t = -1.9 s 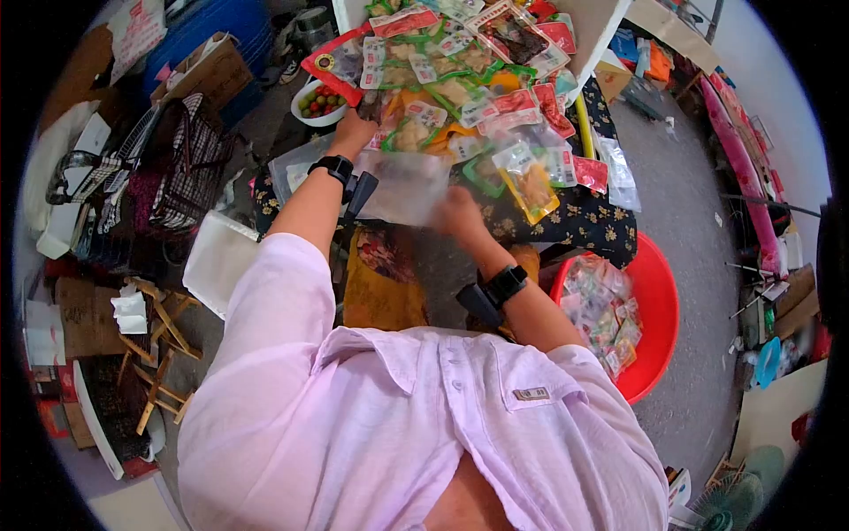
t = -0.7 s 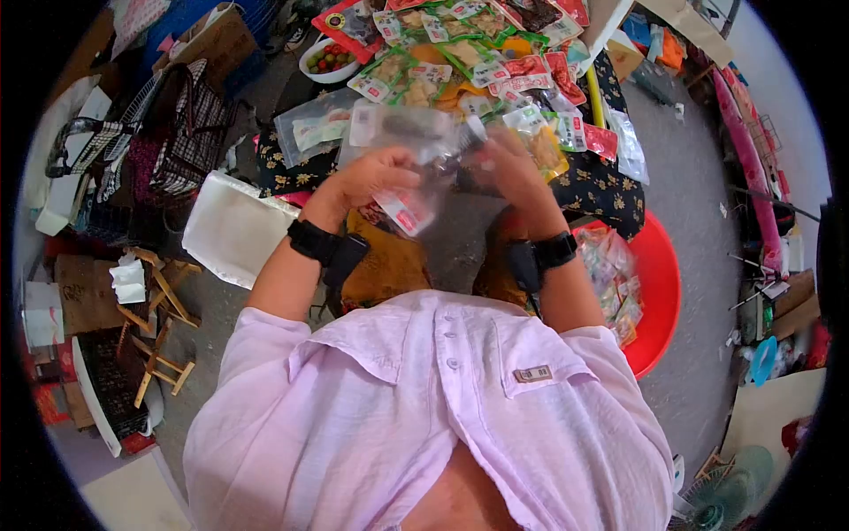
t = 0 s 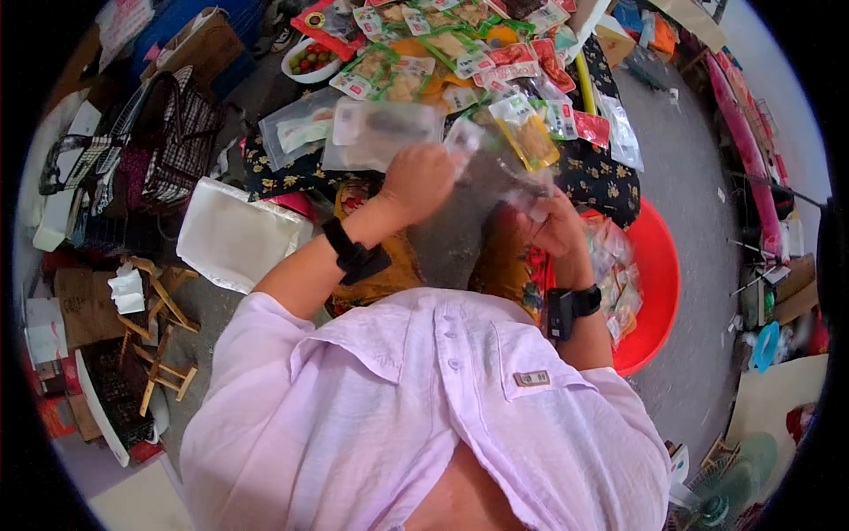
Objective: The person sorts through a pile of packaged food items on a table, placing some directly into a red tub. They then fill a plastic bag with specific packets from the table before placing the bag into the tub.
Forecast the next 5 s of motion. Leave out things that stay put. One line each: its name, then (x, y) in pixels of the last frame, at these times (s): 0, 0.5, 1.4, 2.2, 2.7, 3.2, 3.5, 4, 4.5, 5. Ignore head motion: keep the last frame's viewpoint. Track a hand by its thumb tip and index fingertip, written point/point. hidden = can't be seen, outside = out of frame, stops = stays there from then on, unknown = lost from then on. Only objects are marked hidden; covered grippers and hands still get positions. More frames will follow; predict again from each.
clear zip bag with dark snack packet: (382, 134) (383, 135) (388, 137) (392, 138) (437, 128) (612, 216) (633, 284) (653, 284) (628, 260) hidden
dark snack packet with red and white label: (497, 166) (510, 149) hidden hidden hidden hidden hidden hidden hidden hidden
left hand: (455, 176)/(454, 161) (435, 148)/(425, 147) (442, 152)/(435, 152) (422, 134)/(416, 132) (481, 181)/(473, 172) (531, 246)/(537, 236) (451, 238)/(450, 229) (423, 239)/(421, 233) (425, 234)/(424, 226) (402, 210)/(398, 200)
right hand: (540, 196)/(530, 175) (543, 181)/(538, 168) (434, 189)/(439, 171) (447, 161)/(442, 162) (480, 154)/(456, 158) (629, 253)/(627, 238) (623, 302)/(623, 299) (657, 302)/(657, 303) (624, 313)/(626, 313) (584, 223)/(582, 218)

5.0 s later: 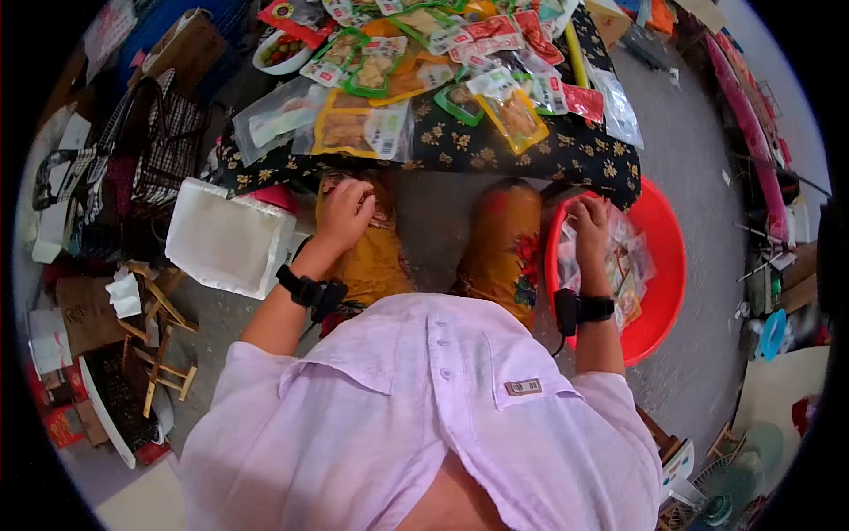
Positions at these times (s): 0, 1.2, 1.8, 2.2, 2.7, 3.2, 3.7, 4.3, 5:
clear zip bag with yellow snack packet: (356, 129) (367, 143) stops
yellow snack packet: (508, 110) (508, 110) (508, 110) (502, 100) (464, 123) (438, 162) (412, 137) (417, 148) (363, 142)
left hand: (372, 198)/(369, 187) (403, 195)/(396, 178) (401, 158)/(396, 156) (393, 153)/(387, 153) (393, 150)/(389, 153) (397, 152)/(392, 151) (404, 156)/(399, 160) (403, 157)/(399, 158) (408, 167)/(404, 161)
right hand: (577, 205)/(576, 199) (411, 166)/(408, 163) (429, 144)/(429, 145) (499, 131)/(513, 117) (486, 160)/(477, 141) (460, 194)/(447, 177) (425, 168)/(422, 151) (463, 166)/(461, 157) (431, 167)/(421, 166)

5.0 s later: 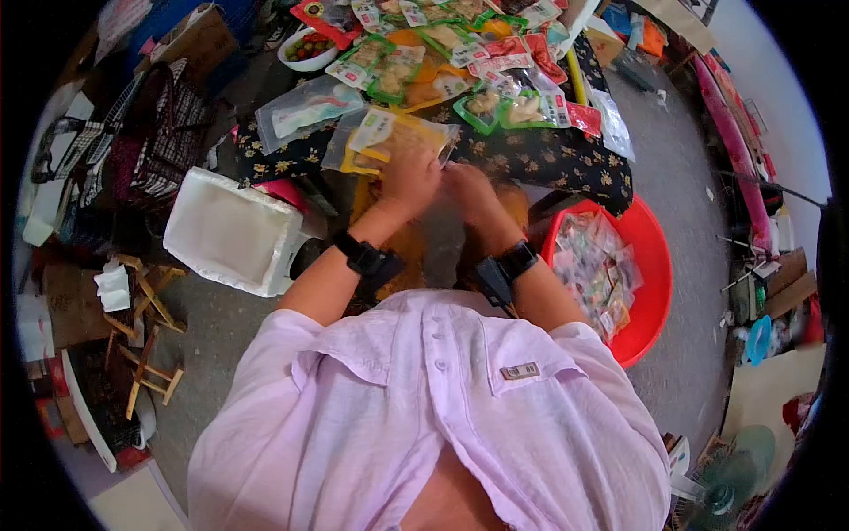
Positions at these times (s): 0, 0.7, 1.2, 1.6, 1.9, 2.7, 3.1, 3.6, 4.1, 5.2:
clear zip bag with yellow snack packet: (390, 143) (438, 159) (620, 250) (602, 310) (637, 282) hidden hidden hidden hidden hidden
clear zip bag with pale blue snack packet: (308, 113) (308, 113) (308, 113) (308, 113) (308, 113) (308, 113) (308, 113) (308, 113) (308, 113) (338, 131)
left hand: (436, 163)/(431, 159) (454, 224)/(456, 191) (407, 226)/(409, 209) (404, 229)/(407, 213) (404, 228)/(408, 213) (390, 218)/(388, 199) (286, 230)/(275, 221) (256, 253)/(255, 253) (246, 187)/(238, 183) (377, 165)/(378, 159)
right hand: (454, 165)/(444, 165) (472, 145)/(466, 150) (645, 257)/(642, 253) (614, 298)/(615, 301) (661, 306)/(656, 310) (583, 233)/(581, 230) (511, 206)/(510, 196) (502, 203)/(503, 195) (495, 201)/(496, 193) (495, 203)/(496, 194)

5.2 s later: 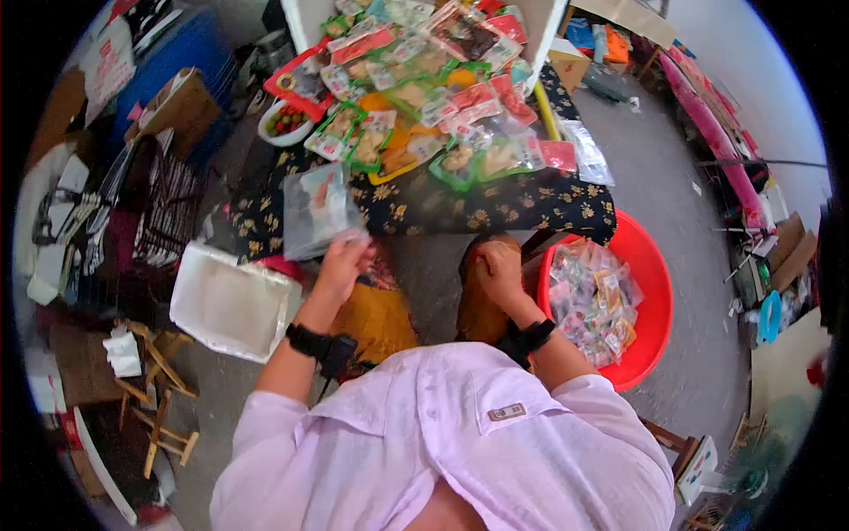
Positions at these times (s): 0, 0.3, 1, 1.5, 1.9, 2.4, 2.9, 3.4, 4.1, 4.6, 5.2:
clear zip bag with pale blue snack packet: (322, 208) (337, 210) (331, 206) (347, 194) (355, 190) (356, 186) (355, 192) (352, 195) (355, 200) stops
pale blue snack packet with orange picture: (520, 74) (520, 74) (520, 74) (520, 74) (520, 74) (511, 74) (556, 75) (463, 192) (452, 208) (462, 266) (485, 213)
left hand: (362, 239)/(363, 233) (403, 224)/(402, 213) (362, 241)/(348, 219) (388, 212)/(380, 209) (391, 214)/(383, 207) (391, 212)/(382, 209) (386, 216)/(381, 209) (389, 208)/(383, 208) (408, 216)/(397, 198) (483, 256)/(477, 242) (427, 220)/(414, 203)
right hand: (480, 259)/(480, 250) (425, 228)/(425, 221) (389, 203)/(389, 202) (439, 137)/(442, 131) (531, 82)/(538, 81) (522, 66)/(521, 67) (588, 80)/(583, 81) (512, 187)/(499, 186) (497, 200)/(491, 200) (502, 242)/(497, 227) (516, 236)/(511, 222)

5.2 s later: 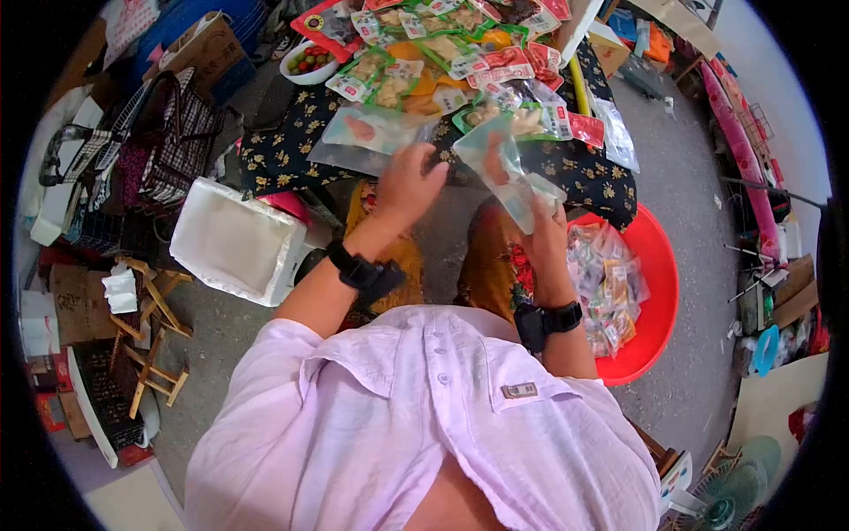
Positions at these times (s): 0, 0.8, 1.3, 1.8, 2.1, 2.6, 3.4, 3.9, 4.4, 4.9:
clear zip bag with pale blue snack packet: (373, 139) (377, 142) (378, 145) (366, 146) (367, 150) (371, 149) (425, 167) (662, 274) (617, 302) (610, 282)
pale blue snack packet with orange picture: (505, 170) (444, 166) (382, 159) (367, 153) (351, 161) hidden hidden hidden hidden hidden
left hand: (444, 167)/(432, 148) (422, 162)/(418, 163) (420, 170)/(418, 171) (408, 171)/(407, 169) (407, 176)/(406, 171) (402, 193)/(401, 171) (416, 237)/(421, 217) (387, 237)/(386, 220) stops
right hand: (534, 198)/(531, 184) (442, 193)/(441, 166) (436, 166)/(437, 173) (422, 162)/(422, 166) (401, 171)/(400, 171) (422, 173)/(421, 178) (462, 170)/(458, 165) (664, 306)/(662, 298) (626, 323)/(625, 324) (605, 314)/(606, 314)

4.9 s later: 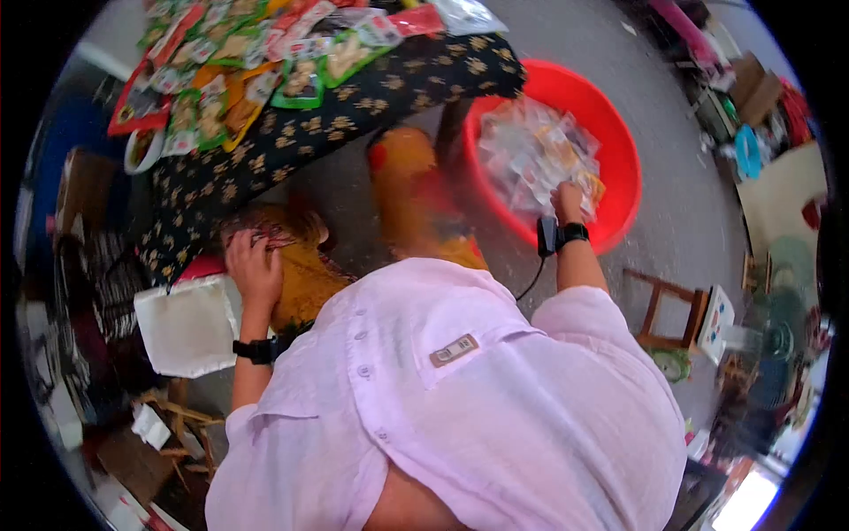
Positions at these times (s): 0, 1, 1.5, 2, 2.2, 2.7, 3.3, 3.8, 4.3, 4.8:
left hand: (273, 251)/(263, 240) (256, 270)/(246, 251) (253, 269)/(243, 251) (252, 267)/(241, 250) (251, 268)/(241, 251) (253, 269)/(249, 264) (254, 270)/(250, 270) (257, 270)/(254, 272) (259, 272)/(256, 273) (252, 275)/(249, 273)
right hand: (556, 186)/(557, 186) (367, 164)/(361, 155) (353, 161)/(351, 155) stops

